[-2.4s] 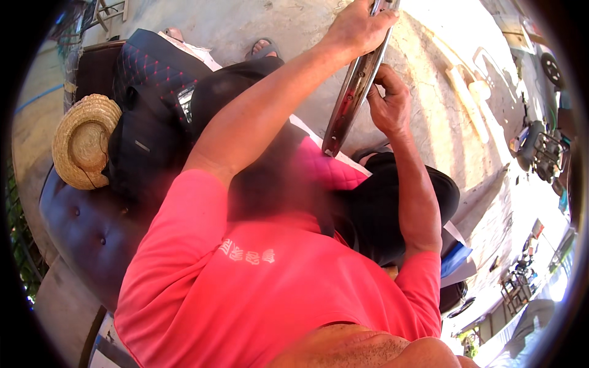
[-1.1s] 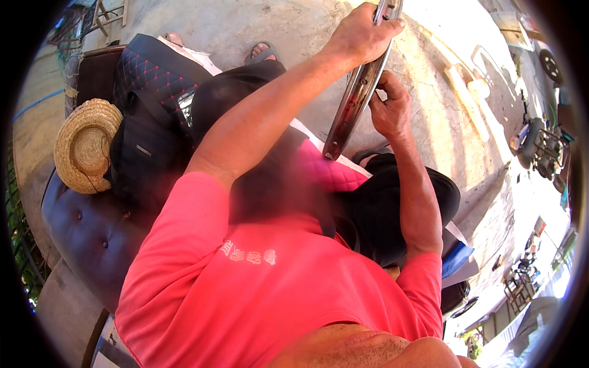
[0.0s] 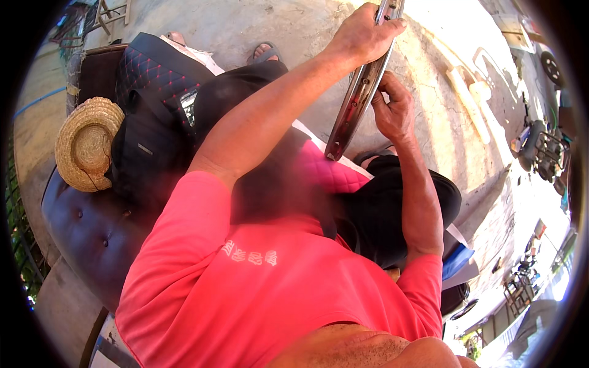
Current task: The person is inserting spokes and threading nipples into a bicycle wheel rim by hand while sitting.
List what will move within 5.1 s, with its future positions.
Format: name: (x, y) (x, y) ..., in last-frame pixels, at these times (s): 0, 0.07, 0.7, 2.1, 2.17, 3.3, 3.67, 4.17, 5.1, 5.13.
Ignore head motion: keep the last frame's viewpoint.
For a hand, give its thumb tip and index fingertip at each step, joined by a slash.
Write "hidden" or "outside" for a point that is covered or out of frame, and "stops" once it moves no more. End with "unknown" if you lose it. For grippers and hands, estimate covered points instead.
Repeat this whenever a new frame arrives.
chrome spoked bicycle wheel rim: (364, 80) (364, 80) (370, 80) (377, 84) stops
left hand: (402, 21)/(386, 21) (402, 21)/(386, 21) (410, 29)/(393, 24) (406, 34)/(395, 39) stops
right hand: (368, 90)/(367, 80) (368, 91)/(367, 80) (372, 91)/(369, 79) (381, 73)/(380, 60) (381, 72)/(380, 59) (384, 74)/(380, 60) (383, 74)/(380, 59) (381, 73)/(378, 61) (376, 93)/(378, 81) (375, 93)/(377, 80)

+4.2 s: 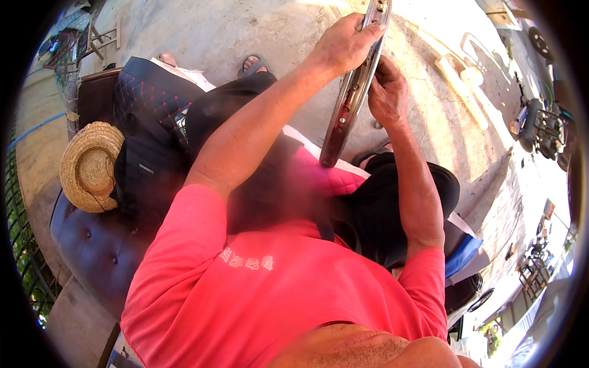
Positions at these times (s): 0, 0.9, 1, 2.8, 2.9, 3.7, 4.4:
left hand: (383, 27)/(370, 35) (382, 28)/(368, 35) (383, 28)/(368, 35) (384, 29)/(367, 35) (385, 29)/(369, 35) (384, 28)/(367, 31) (386, 35)/(383, 33)
right hand: (362, 71)/(358, 60) (359, 92)/(359, 79) (359, 92)/(359, 79) (360, 93)/(357, 79) (360, 93)/(357, 79) (358, 92)/(353, 80) (377, 57)/(382, 48)

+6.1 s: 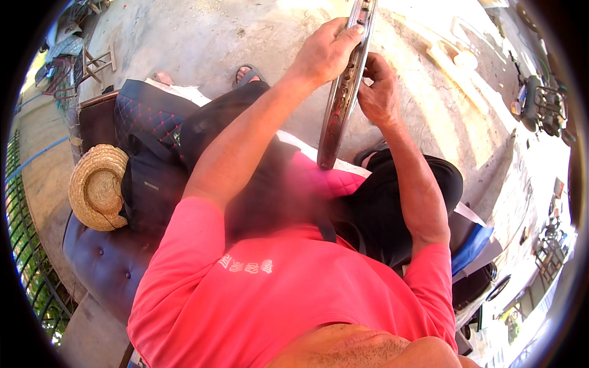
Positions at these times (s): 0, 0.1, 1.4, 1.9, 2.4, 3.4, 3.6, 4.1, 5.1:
right hand: (349, 70)/(350, 59) (349, 70)/(349, 60) (350, 73)/(349, 61) (349, 92)/(345, 79) stops

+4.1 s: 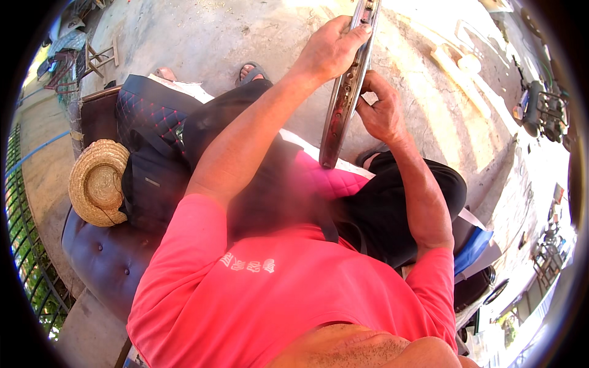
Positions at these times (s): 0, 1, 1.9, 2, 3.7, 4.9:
right hand: (353, 95)/(348, 78) (354, 94)/(348, 78) (353, 95)/(348, 80) (353, 95)/(348, 80) (352, 79)/(349, 69) (350, 79)/(350, 65)

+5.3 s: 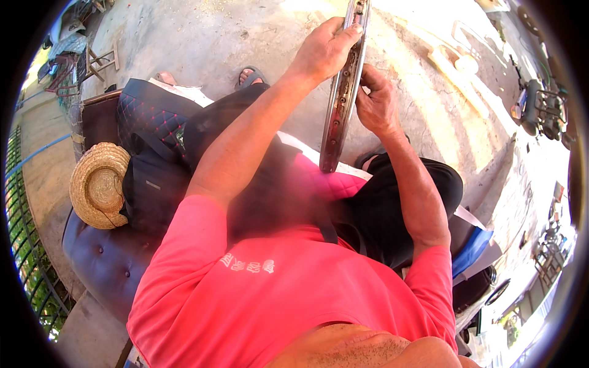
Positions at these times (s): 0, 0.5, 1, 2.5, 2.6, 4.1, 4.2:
right hand: (346, 80)/(345, 69) (346, 81)/(345, 70) (348, 79)/(346, 70) (349, 103)/(346, 90) (352, 101)/(348, 88) (356, 70)/(357, 60) (356, 70)/(356, 60)

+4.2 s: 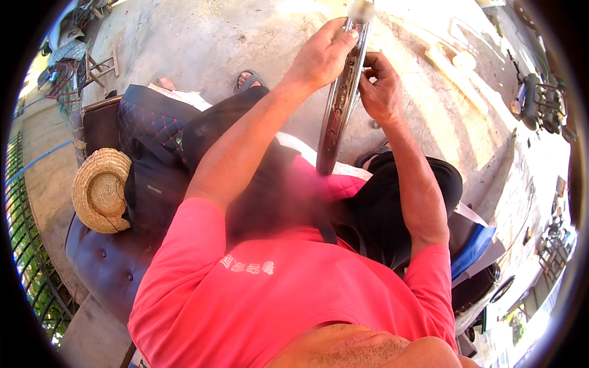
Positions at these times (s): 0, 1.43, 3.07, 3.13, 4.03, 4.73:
left hand: (354, 33)/(352, 25) (353, 33)/(352, 25) (353, 30)/(350, 26) (353, 31)/(351, 28) (348, 28)/(348, 36) (351, 30)/(349, 38)
right hand: (351, 70)/(351, 60) (354, 70)/(351, 61) (346, 94)/(346, 77) (346, 92)/(346, 76) (345, 87)/(340, 73) (345, 87)/(341, 74)

